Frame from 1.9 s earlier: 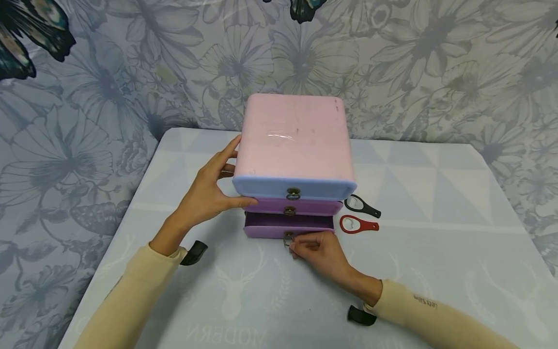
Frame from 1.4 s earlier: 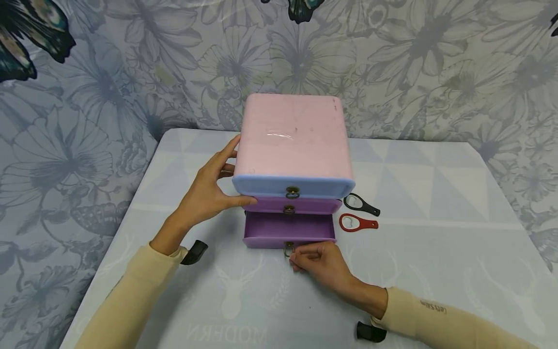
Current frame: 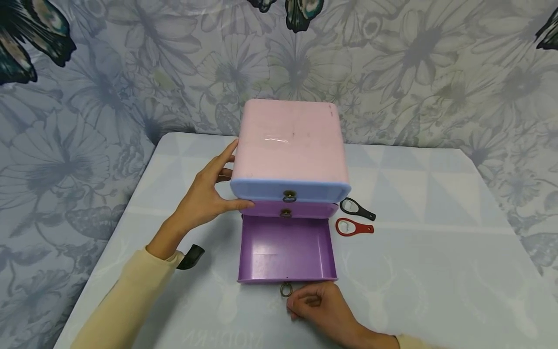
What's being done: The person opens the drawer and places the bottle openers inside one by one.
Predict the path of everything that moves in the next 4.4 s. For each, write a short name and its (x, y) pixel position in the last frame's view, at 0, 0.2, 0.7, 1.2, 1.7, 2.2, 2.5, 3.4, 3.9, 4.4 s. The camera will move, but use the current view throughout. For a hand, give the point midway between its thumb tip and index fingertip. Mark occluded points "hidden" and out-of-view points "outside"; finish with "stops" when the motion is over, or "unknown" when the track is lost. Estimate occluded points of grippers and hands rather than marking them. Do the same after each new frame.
right hand: (288, 308) (288, 312) (299, 302) (325, 271) (356, 225) (363, 215) (362, 213) (359, 212) (359, 214) (360, 217)

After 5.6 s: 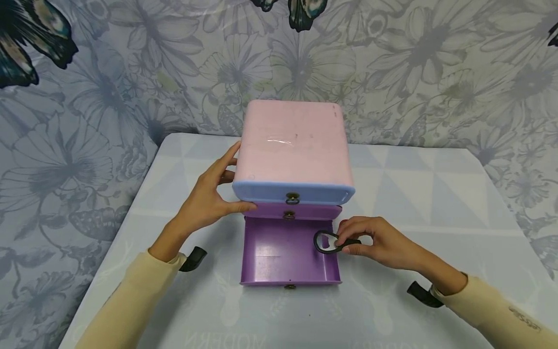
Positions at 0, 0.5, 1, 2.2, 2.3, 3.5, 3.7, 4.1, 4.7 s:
black bottle opener: (336, 242) (300, 251) (285, 247) (272, 244) stops
right hand: (341, 251) (306, 261) (287, 255) (273, 252) (272, 251) (304, 254) (313, 253) (328, 251) (359, 238)

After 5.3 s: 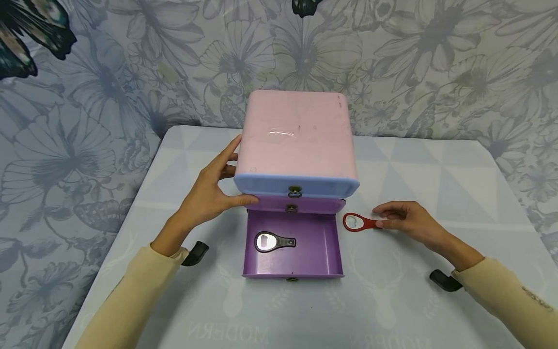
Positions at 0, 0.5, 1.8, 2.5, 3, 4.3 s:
red bottle opener: (362, 223) (361, 223) (363, 222) (341, 231) (318, 232) (305, 230)
right hand: (376, 219) (371, 224) (371, 228) (352, 237) (328, 240) (314, 237)

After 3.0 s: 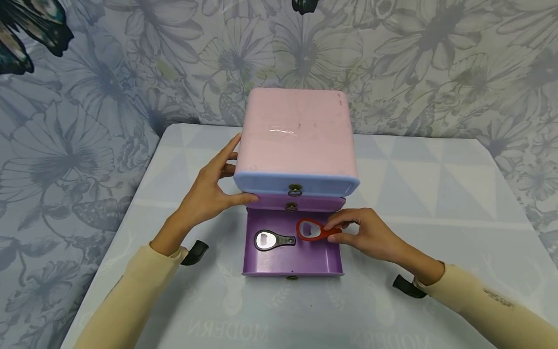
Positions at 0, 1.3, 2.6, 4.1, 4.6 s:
purple plastic drawer with ring pull: (292, 243) (292, 243) (292, 243) (291, 222) hidden
red bottle opener: (318, 231) (305, 229) (304, 228) hidden hidden
right hand: (328, 239) (313, 236) (303, 295) (290, 249) unknown

